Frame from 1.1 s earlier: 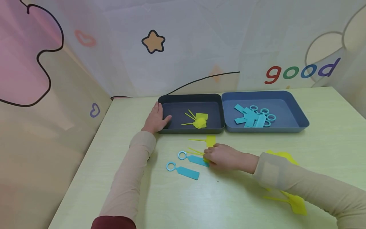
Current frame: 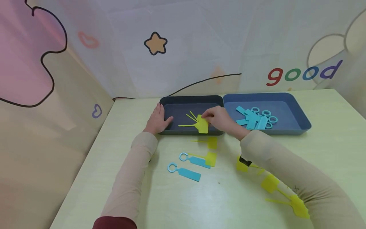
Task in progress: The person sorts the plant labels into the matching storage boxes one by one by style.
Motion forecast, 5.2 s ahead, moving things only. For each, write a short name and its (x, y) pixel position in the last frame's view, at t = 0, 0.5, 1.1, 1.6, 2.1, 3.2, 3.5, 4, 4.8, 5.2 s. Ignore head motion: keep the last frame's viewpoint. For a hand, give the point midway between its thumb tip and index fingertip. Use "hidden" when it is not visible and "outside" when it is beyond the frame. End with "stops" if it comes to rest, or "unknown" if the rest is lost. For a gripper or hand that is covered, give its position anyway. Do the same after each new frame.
yellow T-shaped plant label: (201, 126) (199, 119) (201, 119) (202, 118) (202, 118) (202, 118) (202, 118) (202, 118) hidden hidden
yellow T-shaped plant label: (209, 159) (209, 159) (209, 159) (209, 159) (209, 159) (207, 159) (207, 159) (207, 156) (200, 121) (198, 120)
right hand: (204, 119) (206, 116) (209, 118) (209, 116) (199, 125) (209, 161) (210, 161) (214, 157) (206, 119) (205, 117)

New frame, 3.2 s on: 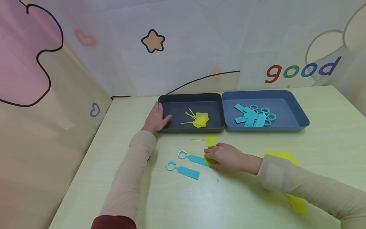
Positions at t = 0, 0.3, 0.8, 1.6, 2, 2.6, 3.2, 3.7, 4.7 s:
yellow T-shaped plant label: (206, 157) (206, 157) (205, 154) (199, 119) (197, 118) (200, 118) stops
right hand: (207, 159) (209, 159) (212, 155) (204, 117) (203, 115) (207, 119) (207, 115) (203, 132) (210, 144)

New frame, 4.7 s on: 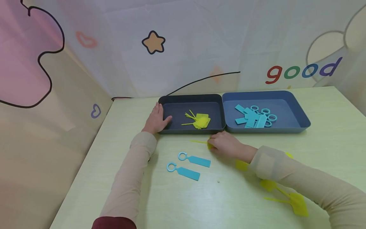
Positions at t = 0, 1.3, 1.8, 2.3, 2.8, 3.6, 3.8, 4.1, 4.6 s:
yellow T-shaped plant label: (209, 144) (211, 147) (211, 148) (213, 149) (198, 122) (199, 120) stops
right hand: (210, 145) (210, 146) (210, 146) (211, 139) (202, 118) (206, 118) (207, 119) (207, 117) (206, 110)

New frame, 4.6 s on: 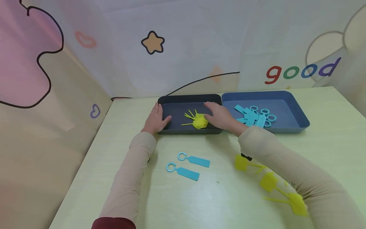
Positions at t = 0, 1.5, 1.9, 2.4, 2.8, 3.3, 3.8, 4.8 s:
yellow T-shaped plant label: (242, 163) (241, 163) (241, 162) (243, 163) (236, 148) (215, 114) (201, 104) (200, 117)
right hand: (205, 110) (237, 159) (237, 159) (240, 152) (235, 139) (219, 109) (207, 103) (205, 116)

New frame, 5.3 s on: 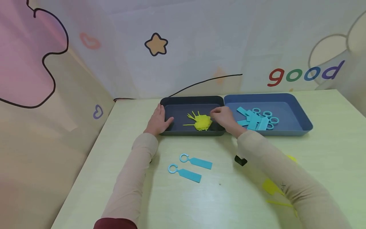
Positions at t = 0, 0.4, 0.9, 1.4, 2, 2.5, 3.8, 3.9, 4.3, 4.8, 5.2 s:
yellow T-shaped plant label: (288, 162) (288, 162) (288, 162) (288, 162) (289, 161) (290, 160) (210, 111) (207, 113) (202, 120) stops
right hand: (211, 113) (226, 123) (250, 148) (276, 159) (282, 160) (284, 156) (216, 108) (212, 110) (206, 116) (207, 120) (205, 115)

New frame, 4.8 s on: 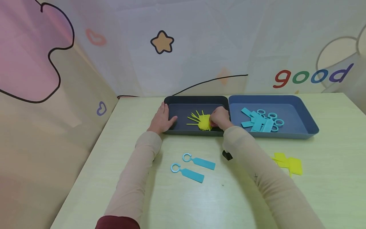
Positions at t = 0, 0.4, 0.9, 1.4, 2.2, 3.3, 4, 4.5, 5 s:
blue ring-hook plant label: (200, 162) (200, 162) (200, 162) (200, 162) (201, 161) (273, 105) (276, 115) stops
right hand: (211, 120) (209, 115) (200, 148) (210, 161) (211, 160) (276, 111) (282, 120) (275, 102) (215, 130)

